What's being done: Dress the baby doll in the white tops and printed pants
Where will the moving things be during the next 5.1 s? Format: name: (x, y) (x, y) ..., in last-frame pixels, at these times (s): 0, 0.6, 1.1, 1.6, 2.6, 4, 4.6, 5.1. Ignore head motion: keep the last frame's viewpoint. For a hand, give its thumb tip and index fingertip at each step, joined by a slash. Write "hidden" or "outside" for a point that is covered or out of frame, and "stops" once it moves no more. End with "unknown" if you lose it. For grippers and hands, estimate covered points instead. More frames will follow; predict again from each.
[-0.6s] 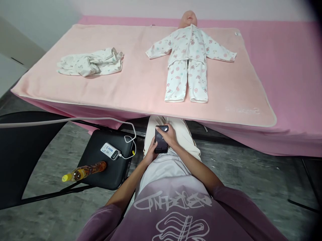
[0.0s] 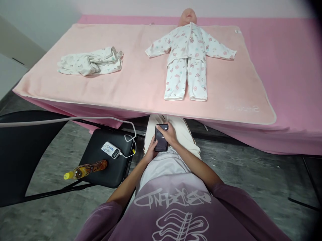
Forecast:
left hand: (158, 139)/(158, 132) (156, 138)/(158, 132) (156, 138)/(158, 132) (157, 139)/(158, 131) (157, 139)/(158, 132) (163, 146)/(156, 132) (164, 147)/(158, 133) (164, 149)/(157, 131)
right hand: (157, 126)/(162, 126) (165, 128)/(163, 127) (163, 128)/(163, 127) (160, 129)/(164, 127) (165, 128)/(164, 126) (164, 128)/(163, 128) (157, 127)/(163, 127) (164, 132)/(163, 133)

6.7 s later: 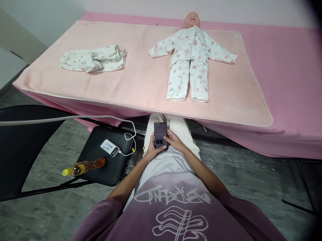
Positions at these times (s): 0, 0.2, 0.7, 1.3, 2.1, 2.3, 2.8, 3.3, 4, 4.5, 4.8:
left hand: (166, 146)/(156, 131) (166, 146)/(156, 131) (162, 143)/(156, 131) (159, 144)/(156, 131) (162, 144)/(156, 130) (165, 144)/(156, 130) (164, 145)/(155, 129) (164, 147)/(156, 129) (167, 145)/(156, 129) stops
right hand: (163, 137)/(162, 131) (164, 135)/(162, 132) (164, 124)/(165, 130) (166, 123)/(167, 129) (167, 123)/(166, 128) (167, 123)/(166, 129) (166, 125)/(164, 129) (160, 136)/(161, 127) (162, 128)/(161, 128) (163, 128)/(161, 127) (161, 130)/(162, 127)

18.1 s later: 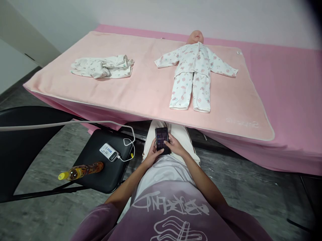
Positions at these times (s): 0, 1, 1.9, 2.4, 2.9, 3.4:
right hand: (163, 141)/(162, 133) (162, 142)/(162, 134) (163, 138)/(162, 134) (161, 131)/(162, 130) (166, 135)/(163, 130) (166, 135)/(163, 130)

